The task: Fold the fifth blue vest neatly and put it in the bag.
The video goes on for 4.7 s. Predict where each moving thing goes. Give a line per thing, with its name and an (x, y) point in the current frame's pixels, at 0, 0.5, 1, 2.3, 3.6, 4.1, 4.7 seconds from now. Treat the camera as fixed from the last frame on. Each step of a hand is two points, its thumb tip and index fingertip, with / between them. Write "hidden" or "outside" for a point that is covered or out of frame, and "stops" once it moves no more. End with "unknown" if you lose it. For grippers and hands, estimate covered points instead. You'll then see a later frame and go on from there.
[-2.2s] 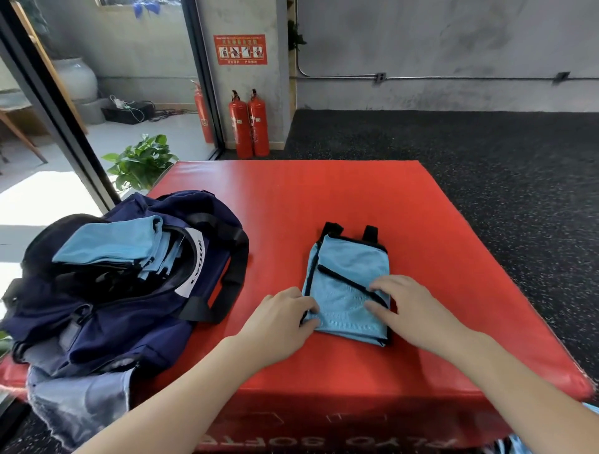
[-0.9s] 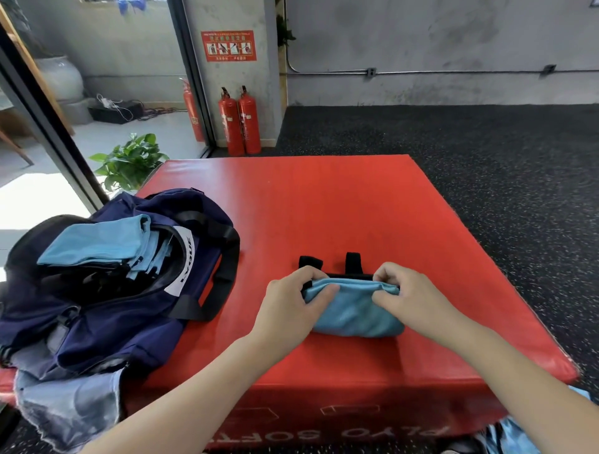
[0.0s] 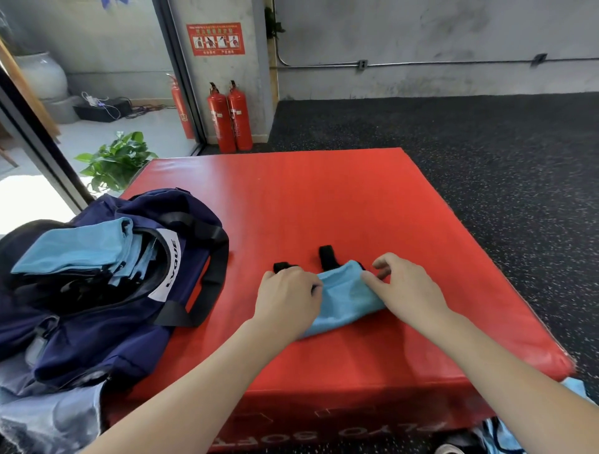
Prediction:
light blue vest with black trim: (339, 298) (337, 308) (315, 323) (33, 239) (25, 220) (45, 233) (71, 249)
navy duffel bag: (98, 300) (98, 300) (98, 300) (98, 300) (54, 279) (23, 262) (83, 307)
left hand: (313, 281)/(313, 292) (331, 321)/(327, 312) (301, 315)/(308, 307) outside outside outside (42, 213)/(7, 182)
right hand: (362, 271)/(372, 266) (346, 309)/(352, 303) (323, 321)/(317, 309) (81, 246)/(74, 226) (34, 137)/(136, 147) outside/(114, 92) (65, 190)/(117, 193)

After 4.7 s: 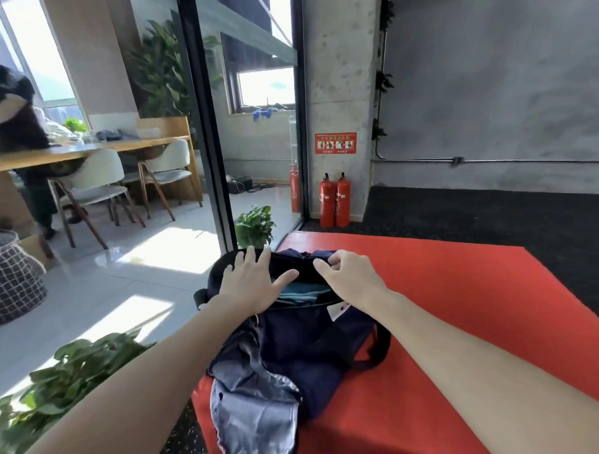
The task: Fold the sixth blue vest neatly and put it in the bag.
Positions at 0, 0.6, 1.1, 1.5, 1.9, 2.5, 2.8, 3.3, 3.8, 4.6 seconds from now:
light blue vest with black trim: hidden hidden outside outside outside outside outside outside outside (431, 339)
navy duffel bag: (292, 337) (281, 330) stops
left hand: (296, 270)/(267, 246) (547, 362)/(495, 326) outside outside outside outside outside outside outside (510, 268)/(509, 258)
right hand: (317, 259)/(329, 263) (582, 362)/(581, 353) outside outside outside outside outside outside outside (564, 281)/(560, 247)

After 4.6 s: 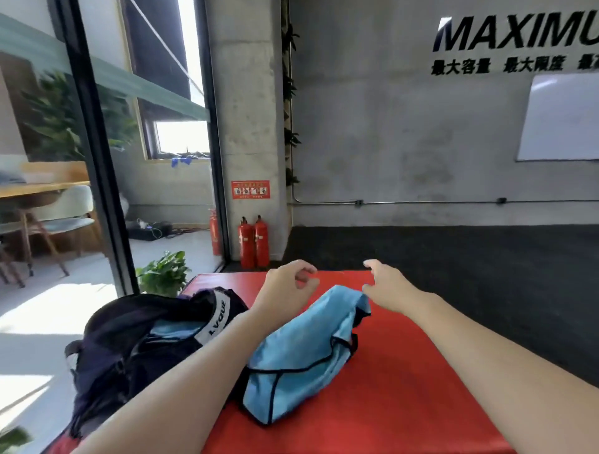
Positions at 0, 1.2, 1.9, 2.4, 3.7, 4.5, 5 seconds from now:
light blue vest with black trim: (304, 354) (315, 343) (315, 343) (317, 344) (323, 348) (330, 375) (333, 372)
left hand: (318, 282)/(318, 275) (306, 370)/(316, 336) (317, 378)/(321, 363) (308, 367)/(311, 363) (299, 372)/(302, 372) (261, 428)/(278, 431) (311, 377)/(316, 370)
right hand: (366, 288)/(367, 265) (321, 371)/(308, 343) (326, 384)/(331, 382) (339, 374)/(338, 372) (362, 380)/(359, 381) (402, 436)/(412, 435) (351, 372)/(348, 363)

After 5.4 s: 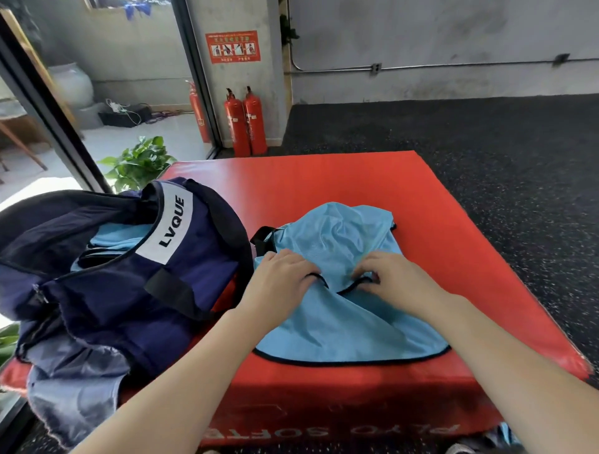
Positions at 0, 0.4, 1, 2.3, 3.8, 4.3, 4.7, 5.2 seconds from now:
light blue vest with black trim: (339, 283) (339, 284) (348, 293) (342, 290) (509, 187) (400, 228) (405, 268) (518, 215)
left hand: (313, 276)/(316, 276) (263, 262)/(269, 256) (259, 324)/(265, 317) (283, 351)/(275, 341) unknown
right hand: (358, 285)/(352, 279) (378, 261)/(373, 261) (458, 308)/(442, 317) (439, 343)/(418, 340) unknown

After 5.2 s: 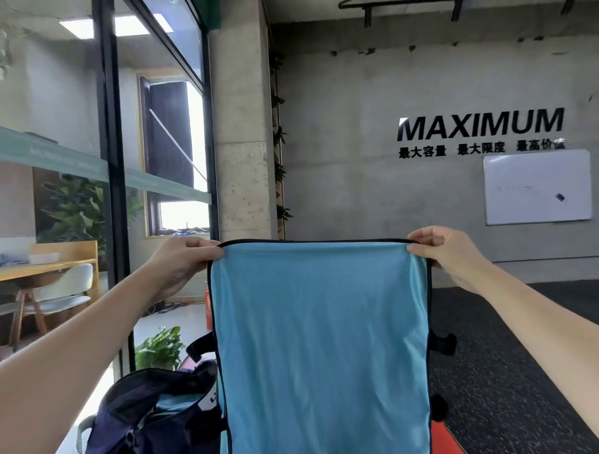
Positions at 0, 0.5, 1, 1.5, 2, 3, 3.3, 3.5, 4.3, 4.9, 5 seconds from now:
light blue vest with black trim: (323, 354) (322, 377) (330, 401) (318, 339) (316, 275) outside outside outside outside outside outside
left hand: (224, 255)/(219, 259) (232, 299)/(245, 284) (266, 337)/(266, 335) (270, 270)/(268, 273) (254, 264)/(256, 261) (273, 424)/(277, 429) (276, 395)/(280, 398) (279, 390)/(281, 391) (368, 396)/(371, 390) (370, 386)/(376, 381) (369, 382)/(373, 378)
right hand: (408, 251)/(408, 242) (395, 288)/(398, 284) (375, 335)/(378, 333) (368, 270)/(375, 272) (371, 254)/(377, 257) (445, 436)/(439, 435) (424, 407)/(418, 405) (407, 401)/(404, 399) (388, 400)/(391, 395) (391, 382)/(392, 386) (393, 380)/(394, 382)

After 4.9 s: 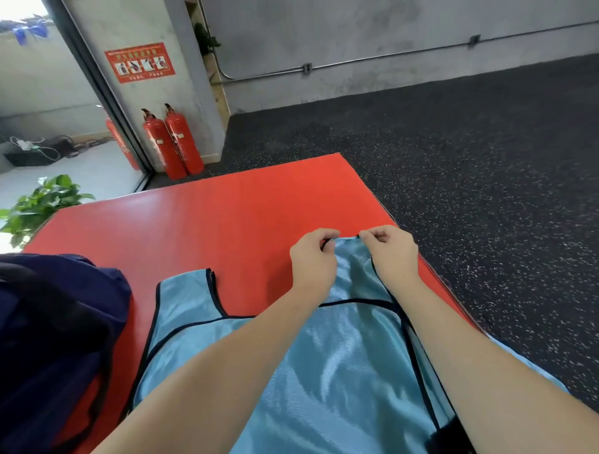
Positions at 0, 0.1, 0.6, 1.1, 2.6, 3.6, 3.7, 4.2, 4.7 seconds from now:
light blue vest with black trim: (318, 367) (320, 367) (315, 364) (315, 361) (288, 400) (283, 369) (283, 369) (275, 352) (269, 361)
left hand: (327, 243)/(337, 234) (325, 238)/(333, 229) (324, 225)/(336, 214) (318, 224)/(329, 212) (181, 346)/(184, 317) (159, 311)/(163, 308) (155, 308)/(159, 306) (171, 286)/(160, 270) (231, 390)/(225, 343)
right hand: (363, 231)/(364, 236) (367, 229)/(368, 231) (355, 226)/(357, 231) (364, 223)/(362, 222) (349, 301)/(347, 289) (364, 268)/(364, 263) (367, 267)/(366, 266) (342, 248)/(352, 230) (329, 363)/(337, 314)

